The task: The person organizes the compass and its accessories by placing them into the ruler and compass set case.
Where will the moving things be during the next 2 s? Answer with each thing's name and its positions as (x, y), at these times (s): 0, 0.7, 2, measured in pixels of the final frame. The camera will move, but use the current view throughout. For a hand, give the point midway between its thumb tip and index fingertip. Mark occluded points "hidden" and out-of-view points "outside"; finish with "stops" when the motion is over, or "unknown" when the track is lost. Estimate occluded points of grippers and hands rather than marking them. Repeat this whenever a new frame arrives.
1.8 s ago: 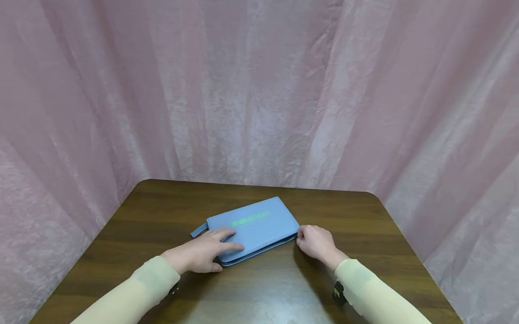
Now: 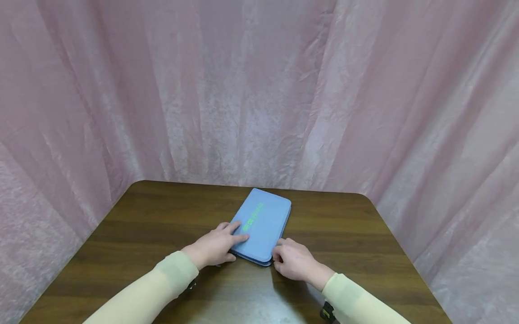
right hand: (276, 262) (290, 258) unknown

